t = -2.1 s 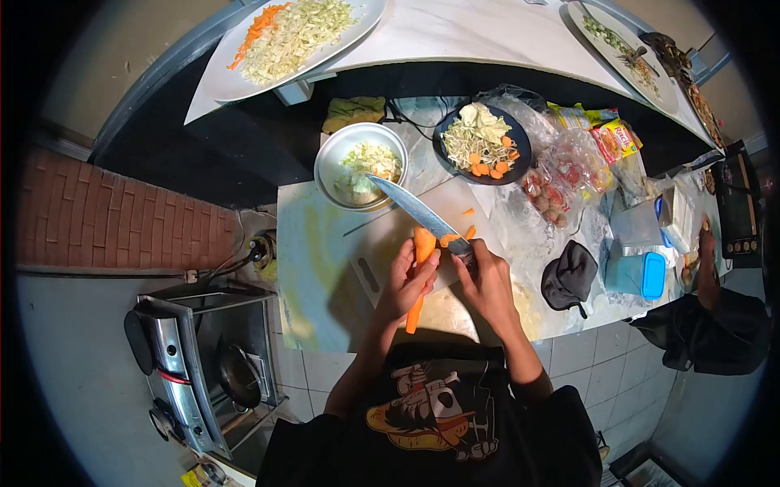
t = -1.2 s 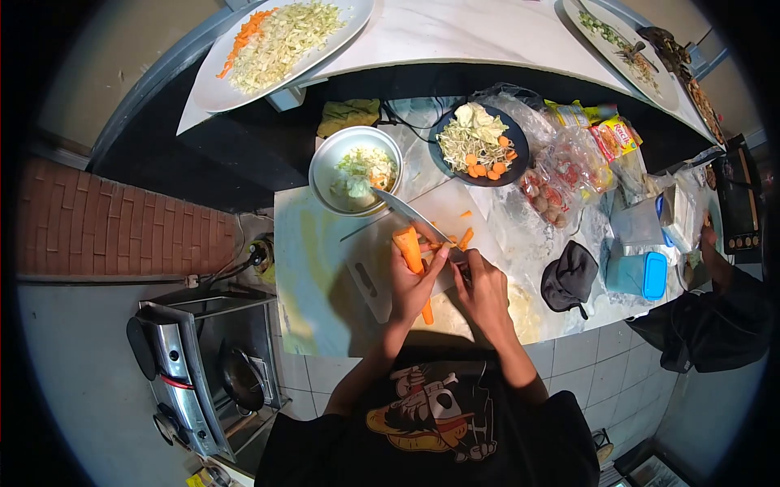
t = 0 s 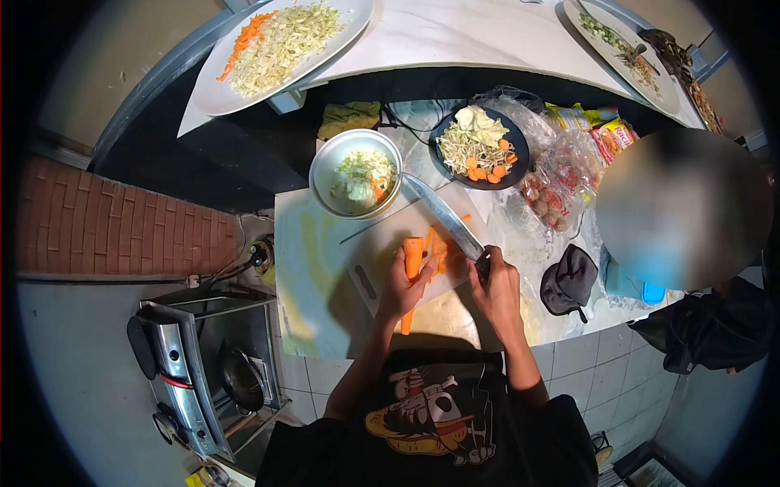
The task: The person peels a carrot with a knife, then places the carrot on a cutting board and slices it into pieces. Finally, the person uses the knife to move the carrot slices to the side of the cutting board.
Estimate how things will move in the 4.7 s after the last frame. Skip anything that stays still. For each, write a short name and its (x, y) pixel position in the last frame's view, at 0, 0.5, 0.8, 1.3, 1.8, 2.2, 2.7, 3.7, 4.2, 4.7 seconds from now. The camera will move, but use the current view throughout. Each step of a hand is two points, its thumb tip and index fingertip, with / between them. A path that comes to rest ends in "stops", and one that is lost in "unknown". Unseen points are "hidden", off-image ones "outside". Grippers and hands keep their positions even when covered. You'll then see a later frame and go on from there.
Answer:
orange carrot: (411, 275) (422, 287) (422, 278) (425, 285) (427, 284) (428, 283) (428, 287) (429, 289) stops
large kitchen knife with black handle: (453, 226) (433, 243) (409, 273) (404, 278) (405, 283) (406, 279) (406, 274) (409, 267) (411, 264) (416, 266)
left hand: (432, 260)/(417, 242) (430, 260)/(435, 249) (437, 294)/(425, 237) (431, 293)/(423, 233) (443, 300)/(419, 227) (441, 296)/(419, 228) (442, 289)/(428, 233) (447, 281)/(437, 236) (449, 279)/(441, 240) (449, 277)/(449, 243)
right hand: (472, 259)/(484, 260) (460, 275)/(468, 256) (444, 292)/(457, 276) (441, 297)/(462, 286) (443, 303)/(465, 291) (443, 301)/(467, 295) (446, 295)/(469, 290) (448, 293)/(468, 287) (451, 292)/(470, 286) (453, 293)/(475, 288)

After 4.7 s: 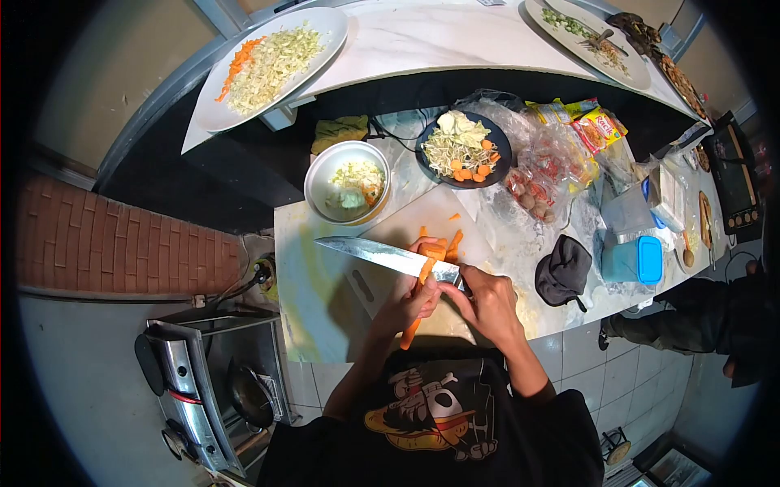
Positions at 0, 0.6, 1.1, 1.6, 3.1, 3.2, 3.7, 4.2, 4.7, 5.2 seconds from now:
large kitchen knife with black handle: (405, 261) (409, 253) (408, 264) (406, 263) (433, 235) (436, 232) (409, 265) (408, 262) stops
left hand: (436, 269)/(436, 239) (439, 269)/(438, 247) (440, 277)/(437, 238) (437, 277)/(436, 236) (442, 276)/(439, 246) (439, 277)/(435, 244) (436, 285)/(435, 235) (438, 274)/(435, 233) (439, 269)/(437, 237) (442, 269)/(440, 240)
right hand: (441, 284)/(463, 278) (445, 280)/(466, 276) (444, 288)/(463, 280) (442, 287)/(466, 284) (461, 261)/(475, 262) (462, 261)/(476, 263) (446, 285)/(467, 280) (443, 282)/(467, 281) (445, 280)/(469, 279) (447, 281)/(467, 271)

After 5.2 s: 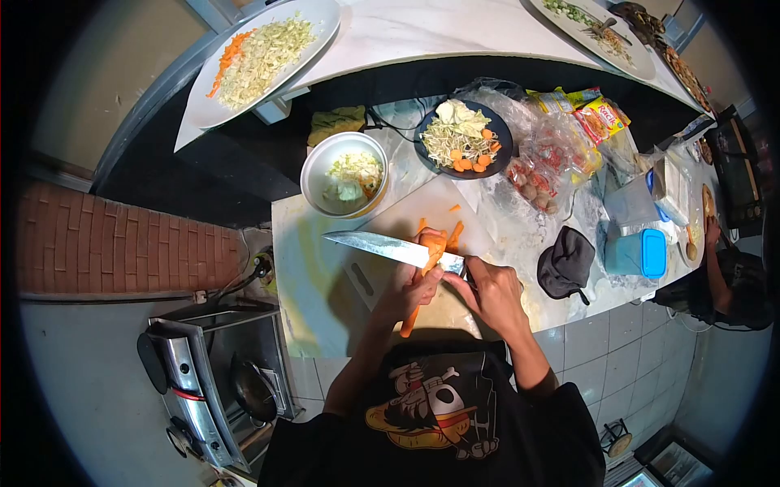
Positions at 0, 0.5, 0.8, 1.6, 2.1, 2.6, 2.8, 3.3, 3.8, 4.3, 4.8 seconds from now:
large kitchen knife with black handle: (408, 252) (410, 252) (413, 247) (421, 248) (437, 227) (454, 214) (448, 212) (442, 209) (417, 249) (402, 267) (405, 262)
left hand: (442, 263)/(439, 233) (442, 263)/(439, 235) (443, 259)/(442, 240) (440, 265)/(437, 240) (440, 260)/(437, 241) (447, 275)/(445, 250) (448, 276)/(447, 248) (435, 271)/(439, 254) (435, 279)/(427, 233) (427, 278)/(432, 244) (433, 269)/(433, 250)
right hand: (447, 275)/(468, 264) (450, 272)/(475, 272) (451, 267)/(476, 268) (449, 271)/(473, 267) (453, 259)/(466, 262) (442, 244)/(445, 250) (440, 244)/(443, 247) (449, 239)/(449, 242) (444, 272)/(459, 266) (441, 284)/(460, 274) (442, 282)/(467, 278)

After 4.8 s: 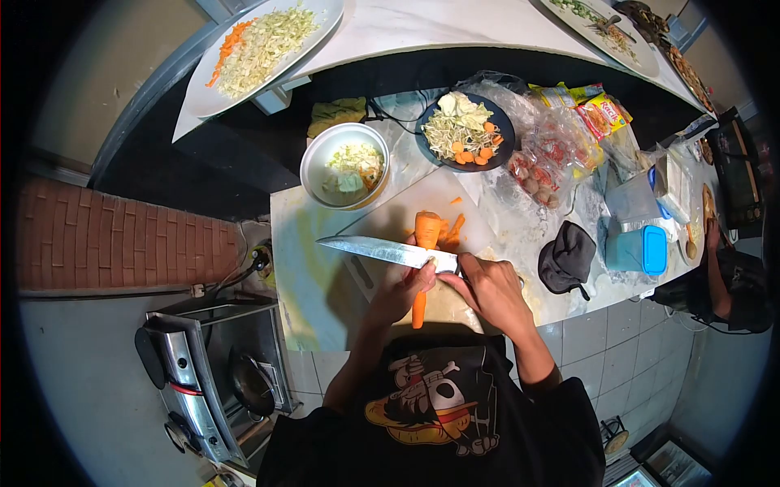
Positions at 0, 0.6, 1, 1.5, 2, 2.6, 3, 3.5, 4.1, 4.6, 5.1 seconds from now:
left hand: (434, 261)/(434, 243) (436, 253)/(438, 255) (440, 267)/(420, 213) (440, 269)/(424, 214) (442, 261)/(428, 215) (444, 258)/(432, 219) (444, 255)/(432, 222) (445, 256)/(434, 227) (441, 265)/(438, 229) (440, 265)/(440, 223) (441, 261)/(443, 239)

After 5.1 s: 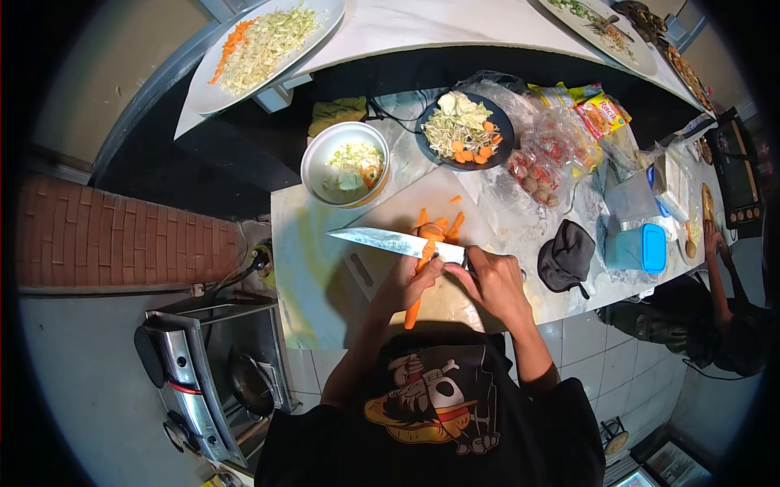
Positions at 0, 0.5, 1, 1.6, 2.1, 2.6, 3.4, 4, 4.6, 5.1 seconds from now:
orange carrot: (422, 269) (424, 270) (419, 249) (413, 256) (415, 274) (414, 277) (412, 272) (416, 269) (412, 270) (424, 259)
large kitchen knife with black handle: (412, 245) (419, 239) (449, 215) (437, 227) (443, 222) (440, 205) (425, 228) (412, 241) (444, 208) (410, 259)
left hand: (440, 258)/(442, 237) (443, 255)/(443, 234) (436, 252)/(421, 217) (431, 236)/(430, 217) (435, 259)/(438, 240) (434, 256)/(439, 251) (414, 241)/(429, 251) (418, 246)/(431, 254) (410, 241)/(433, 242) (424, 253)/(429, 225)
right hand: (448, 266)/(471, 258) (453, 262)/(477, 261) (468, 240)/(483, 249) (450, 249)/(458, 257) (439, 243)/(445, 245) (437, 237)/(438, 236) (444, 256)/(457, 248) (440, 262)/(456, 247) (463, 237)/(476, 232) (444, 275)/(459, 262)

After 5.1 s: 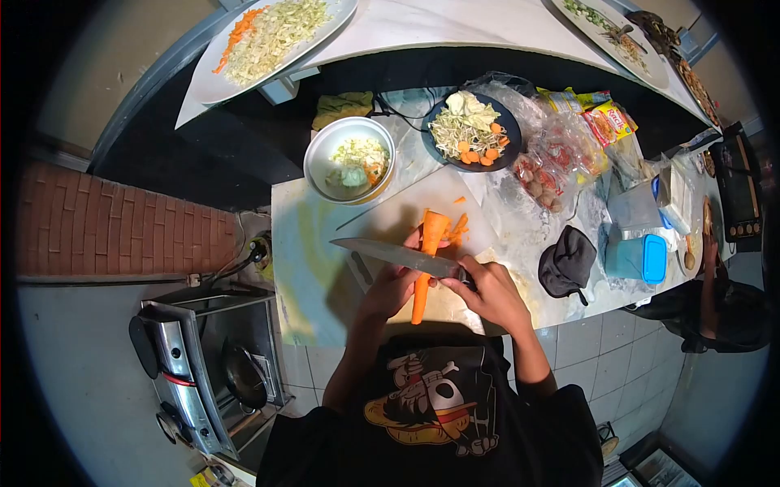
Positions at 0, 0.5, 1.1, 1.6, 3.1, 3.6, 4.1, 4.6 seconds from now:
left hand: (427, 254)/(433, 226) (436, 283)/(433, 227) (435, 281)/(433, 229) (436, 264)/(439, 232) (443, 271)/(432, 213) (443, 267)/(431, 217) (447, 262)/(435, 221) (448, 260)/(436, 223)
right hand: (447, 277)/(461, 265) (448, 279)/(462, 269) (444, 286)/(460, 272) (444, 276)/(458, 256) (450, 280)/(467, 255) (450, 279)/(466, 255) (452, 278)/(468, 249) (455, 276)/(470, 248)

